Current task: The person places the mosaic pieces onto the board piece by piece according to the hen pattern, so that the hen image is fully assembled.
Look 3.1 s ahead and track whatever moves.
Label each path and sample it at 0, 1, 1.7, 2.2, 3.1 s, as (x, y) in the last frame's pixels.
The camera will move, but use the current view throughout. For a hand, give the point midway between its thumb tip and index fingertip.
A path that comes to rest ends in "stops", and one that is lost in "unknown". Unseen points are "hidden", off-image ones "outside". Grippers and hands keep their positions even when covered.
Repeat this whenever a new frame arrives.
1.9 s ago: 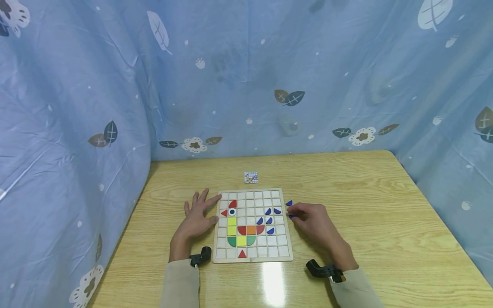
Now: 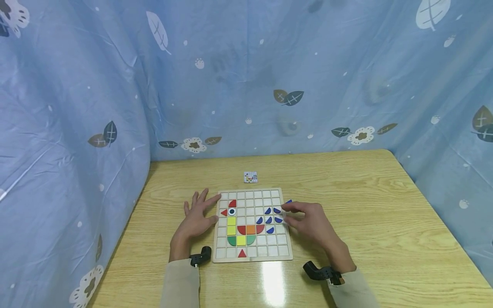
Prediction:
blue semicircle mosaic piece: (289, 202) (289, 203) (290, 207) (285, 219) (279, 230)
right hand: (285, 216) (288, 204) (291, 207) (287, 220) (279, 232)

